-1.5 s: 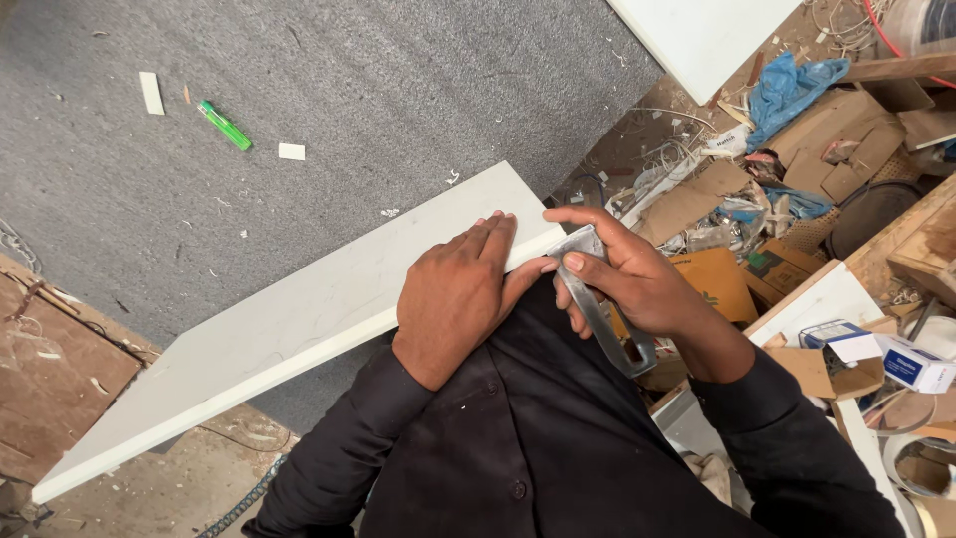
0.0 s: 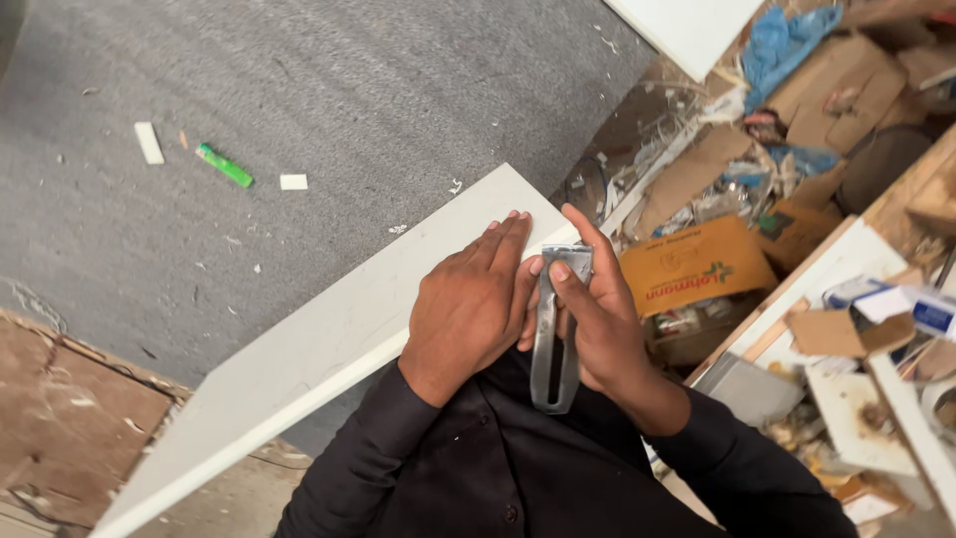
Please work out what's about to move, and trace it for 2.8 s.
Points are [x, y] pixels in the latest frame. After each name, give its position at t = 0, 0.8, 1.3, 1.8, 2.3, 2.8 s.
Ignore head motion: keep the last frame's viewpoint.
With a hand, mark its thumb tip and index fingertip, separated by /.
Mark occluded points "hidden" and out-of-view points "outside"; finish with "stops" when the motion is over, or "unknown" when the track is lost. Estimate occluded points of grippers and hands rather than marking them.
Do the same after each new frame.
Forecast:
slotted metal plane blade: [557, 326] [551, 313] [550, 310] [550, 303] [548, 300] [547, 318]
left hand: [541, 259]/[523, 217] [542, 246]/[527, 213] stops
right hand: [560, 266]/[563, 210] [568, 256]/[567, 210] [571, 254]/[571, 216] [577, 251]/[575, 218] [580, 247]/[574, 219] [567, 260]/[573, 219]

